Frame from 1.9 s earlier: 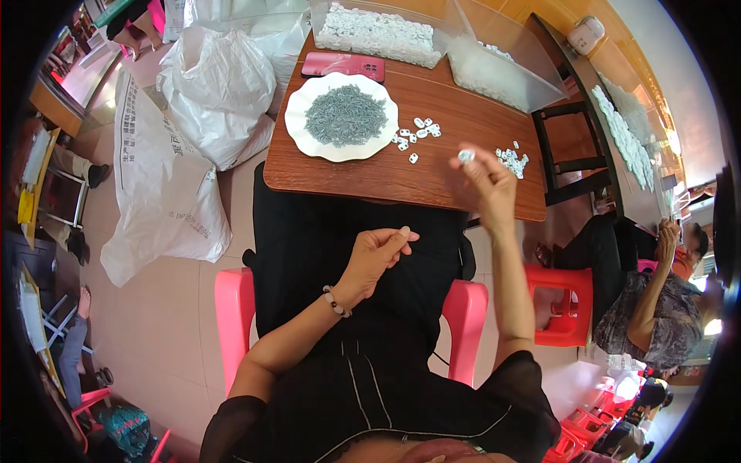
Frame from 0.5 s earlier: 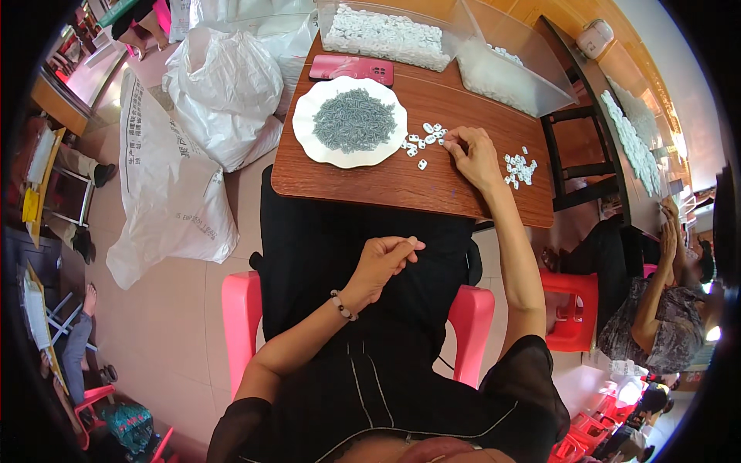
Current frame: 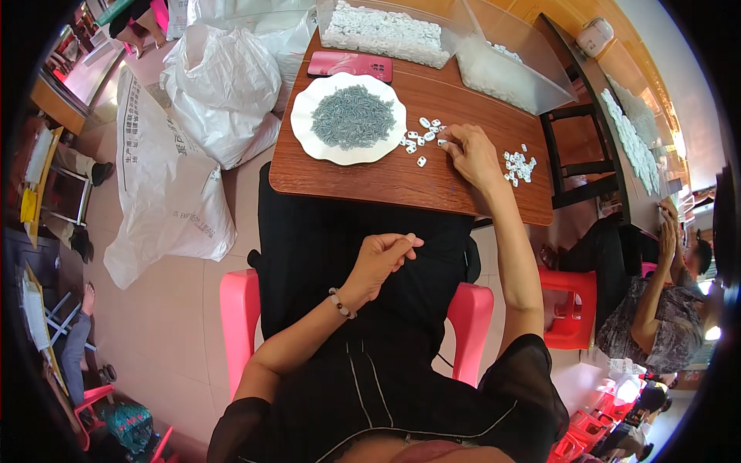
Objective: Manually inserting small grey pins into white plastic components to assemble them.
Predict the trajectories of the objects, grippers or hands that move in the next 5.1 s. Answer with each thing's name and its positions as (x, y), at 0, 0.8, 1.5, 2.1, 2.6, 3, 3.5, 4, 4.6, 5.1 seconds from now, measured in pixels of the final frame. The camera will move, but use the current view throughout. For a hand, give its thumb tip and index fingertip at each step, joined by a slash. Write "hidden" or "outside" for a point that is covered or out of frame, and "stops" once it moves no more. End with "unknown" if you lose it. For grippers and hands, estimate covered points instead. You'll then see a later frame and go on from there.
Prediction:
small white plastic component: (442, 142) (448, 177) (447, 183) (432, 187) (384, 115) (365, 115) (370, 115) (378, 108) (388, 130) (416, 170)
left hand: (413, 238)/(422, 245) (402, 207)/(405, 206) (358, 130)/(354, 129) (357, 115)/(354, 116) (357, 108)/(359, 114) (361, 114)/(360, 120) (358, 114)/(359, 123) (367, 108)/(368, 107) (381, 135)/(375, 134) (398, 162)/(395, 164)
right hand: (448, 144)/(451, 139) (450, 178)/(451, 176) (450, 184)/(451, 181) (432, 184)/(433, 183) (389, 118)/(388, 117) (370, 118)/(371, 118) (370, 120)/(376, 118) (379, 108)/(375, 115) (390, 131)/(391, 136) (420, 172)/(422, 172)

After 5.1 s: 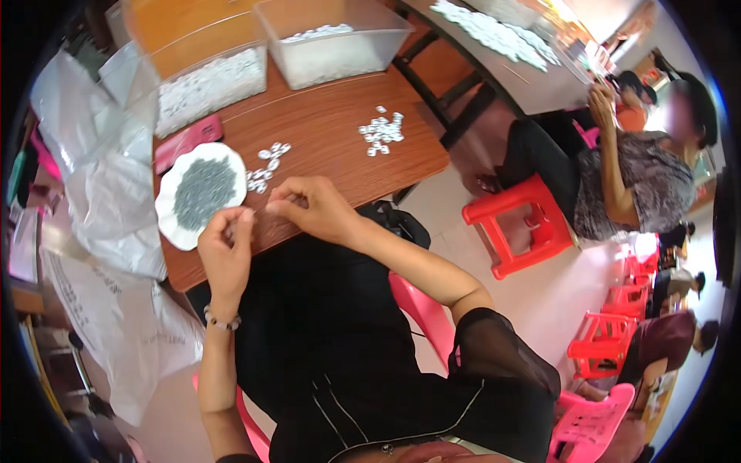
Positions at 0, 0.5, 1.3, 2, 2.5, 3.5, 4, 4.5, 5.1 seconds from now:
small white plastic component: (267, 208) (283, 210) (282, 216) (293, 228) stops
left hand: (246, 213)/(249, 214) (264, 235)/(265, 240) (274, 225)/(278, 227) (281, 235)/(287, 234) (284, 237)/(290, 238) (284, 237)/(286, 241) (283, 233)/(287, 236) (272, 234)/(287, 234) (282, 237)/(287, 238)
right hand: (270, 208)/(275, 205) (282, 213)/(289, 216) (289, 217)/(290, 219) (297, 226)/(300, 230) stops

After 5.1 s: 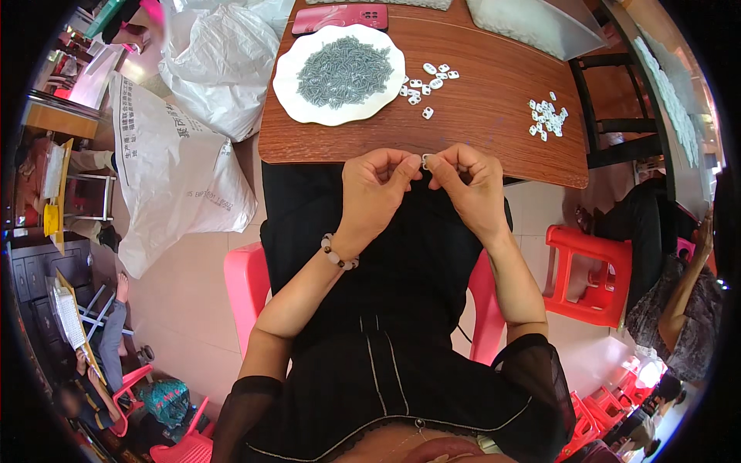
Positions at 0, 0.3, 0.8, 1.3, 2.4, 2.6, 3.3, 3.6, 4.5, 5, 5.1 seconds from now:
small white plastic component: (426, 161) (427, 161) (431, 155) (433, 155) (492, 128) (494, 128) (470, 140) (460, 150) (444, 159) (437, 163) (437, 162)
small grey pin: (421, 162) (423, 162) (424, 154) (423, 156) (484, 125) (485, 125) (461, 137) (449, 149) (436, 159) hidden hidden
white oval plastic shell: hidden hidden hidden hidden hidden (458, 94) (434, 152) (427, 152) (426, 159) stops
left hand: (418, 160)/(419, 164) (420, 158)/(421, 163) (409, 149)/(421, 159) (409, 152)/(417, 157) (442, 86)/(435, 79) (459, 94)/(455, 94) (427, 143)/(437, 141) (417, 152)/(425, 142) (416, 158)/(424, 150) stops
right hand: (431, 161)/(433, 169) (433, 159)/(434, 169) (437, 152)/(435, 162) (437, 154)/(438, 164) (499, 128)/(492, 136) (502, 128)/(494, 136) (478, 138)/(470, 146) (465, 149)/(461, 158) (450, 158)/(451, 168) (438, 166)/(444, 173) (435, 169)/(441, 174)

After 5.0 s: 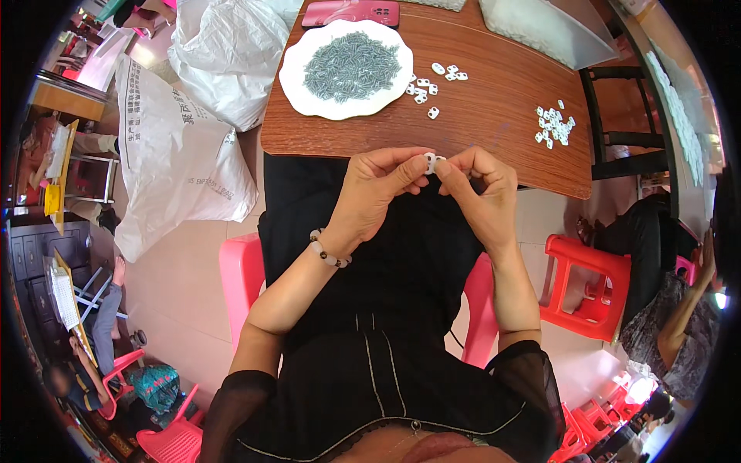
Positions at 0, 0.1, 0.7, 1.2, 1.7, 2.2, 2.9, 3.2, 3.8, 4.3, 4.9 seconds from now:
small white plastic component: (440, 163) (440, 162) (448, 164) (444, 159) (445, 162) (447, 163) (452, 161) (449, 161) (443, 162) (444, 173) (443, 181)
white oval plastic shell: (430, 163) (430, 163) (438, 164) (434, 158) (433, 160) (437, 162) (445, 167) (443, 167) (439, 168) (439, 176) (439, 184)
left hand: (422, 162)/(430, 154) (420, 161)/(429, 154) (429, 163)/(438, 155) (426, 161)/(434, 152) (428, 160)/(435, 154) (433, 161)/(439, 158) (438, 152)/(443, 171) (430, 151)/(441, 168) (432, 158)/(443, 168) (433, 167)/(442, 183) (433, 176)/(441, 188)
right hand: (440, 167)/(446, 174) (437, 169)/(443, 175) (447, 168)/(443, 174) (447, 162)/(442, 169) (447, 160)/(444, 172) (447, 165)/(447, 167) (449, 169)/(439, 146) (446, 170)/(439, 145) (438, 172)/(431, 139) (432, 182)/(432, 153) (429, 190)/(431, 161)

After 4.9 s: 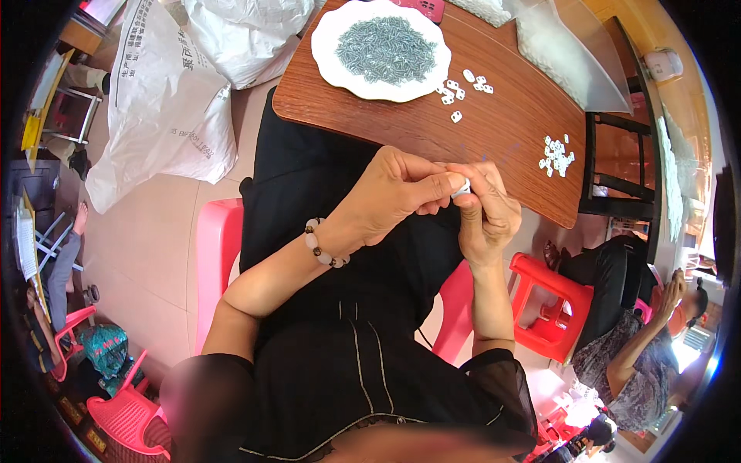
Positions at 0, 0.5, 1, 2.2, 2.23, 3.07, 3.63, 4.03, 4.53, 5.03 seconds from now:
small white plastic component: (465, 186) (467, 167) (464, 163) (470, 173) (470, 173) (458, 169) (456, 156) (482, 117) (543, 83) hidden
white oval plastic shell: (461, 189) (462, 170) (460, 166) (466, 175) (467, 175) (454, 171) (453, 157) (479, 119) (541, 83) hidden
left hand: (458, 179)/(461, 193) (452, 158)/(457, 184) (451, 153)/(453, 179) (458, 163)/(459, 191) (458, 163)/(459, 192) (446, 158)/(443, 186) (447, 145)/(440, 174) (479, 109)/(461, 138) (548, 77)/(528, 90) (573, 28)/(569, 19)
right hand: (451, 193)/(456, 164) (462, 173)/(457, 151) (458, 175)/(455, 139) (460, 184)/(458, 148) (458, 186)/(457, 150) (465, 175)/(454, 170) (440, 186)/(451, 163) (447, 156)/(450, 136) (435, 162)/(439, 141) (437, 160)/(445, 138)

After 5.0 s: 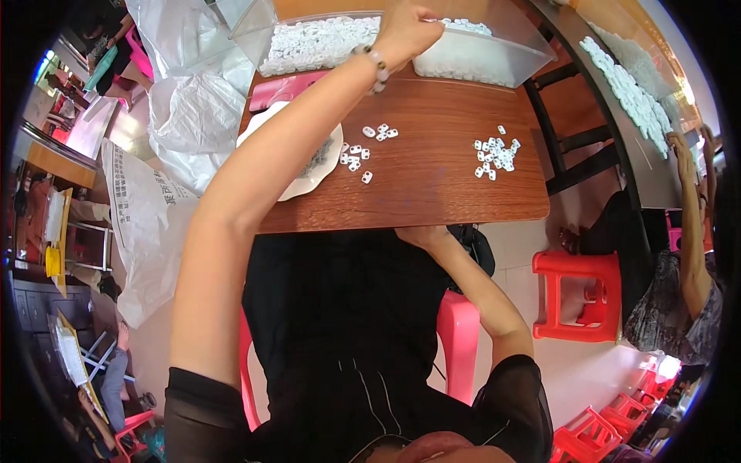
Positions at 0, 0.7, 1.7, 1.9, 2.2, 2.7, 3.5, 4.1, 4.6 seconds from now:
clear plastic bin of white components: (324, 35) (308, 32) (326, 29) (326, 25) (327, 28) (333, 31) (327, 28) stops
handful of white plastic components: hidden hidden hidden hidden hidden hidden (348, 44) (361, 41) (354, 21)
left hand: (433, 18)/(430, 11) (237, 32)/(231, 21) (257, 42)/(261, 43) (257, 51)/(261, 47) (261, 65)/(271, 65) (267, 69)/(275, 68) (266, 70)/(275, 68) (266, 68)/(274, 69) (263, 63)/(272, 70)
right hand: (390, 213)/(387, 190) (386, 224)/(383, 202) (384, 230)/(381, 214) (388, 118)/(389, 122) (377, 45)/(380, 53) (334, 31)/(375, 10) (322, 58)/(337, 32) (339, 30)/(349, 31) (330, 5)/(335, 13)

